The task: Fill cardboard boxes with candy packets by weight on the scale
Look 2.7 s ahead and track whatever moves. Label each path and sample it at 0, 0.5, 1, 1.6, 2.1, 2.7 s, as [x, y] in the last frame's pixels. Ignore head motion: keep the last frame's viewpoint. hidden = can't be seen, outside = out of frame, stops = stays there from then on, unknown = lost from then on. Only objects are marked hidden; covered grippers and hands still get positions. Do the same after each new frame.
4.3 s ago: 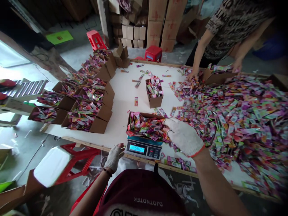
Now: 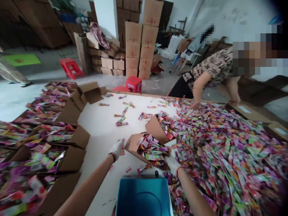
open cardboard box of candy packets: hidden [157, 193] outside stops

